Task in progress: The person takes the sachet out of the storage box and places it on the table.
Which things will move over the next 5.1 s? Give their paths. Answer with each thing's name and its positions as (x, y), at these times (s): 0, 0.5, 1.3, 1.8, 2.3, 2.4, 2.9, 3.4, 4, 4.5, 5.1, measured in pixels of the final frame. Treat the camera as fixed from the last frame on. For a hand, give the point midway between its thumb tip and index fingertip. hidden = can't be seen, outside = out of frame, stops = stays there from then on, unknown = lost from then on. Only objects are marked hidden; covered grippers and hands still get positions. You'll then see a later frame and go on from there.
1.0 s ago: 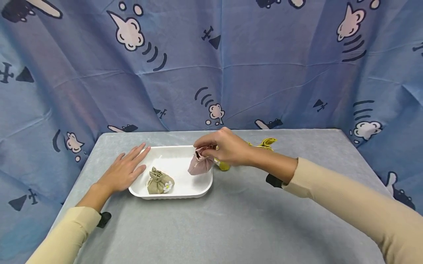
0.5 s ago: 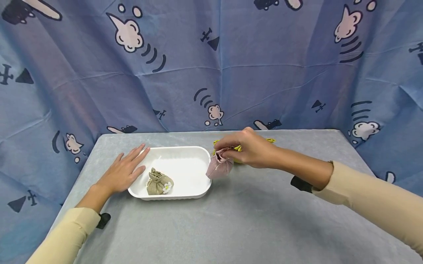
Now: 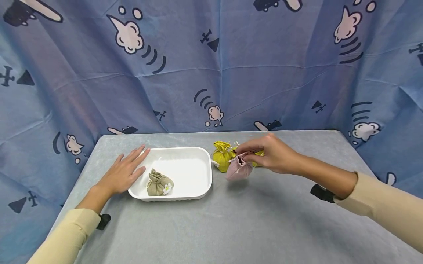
pink drawstring sachet: (239, 169) (250, 172) (252, 172) (254, 177) stops
right hand: (246, 158) (257, 162) (258, 163) (243, 160) (219, 162) (215, 164) (191, 169) (174, 172) (162, 175) (156, 177) (158, 179)

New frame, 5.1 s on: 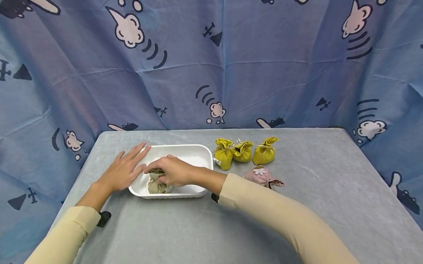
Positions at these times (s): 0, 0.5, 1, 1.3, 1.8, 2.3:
beige drawstring sachet: (158, 183) (163, 181) (170, 172) (179, 166) (203, 168) (222, 168)
right hand: (159, 178) (163, 172) (171, 163) (180, 157) (205, 157) (225, 158)

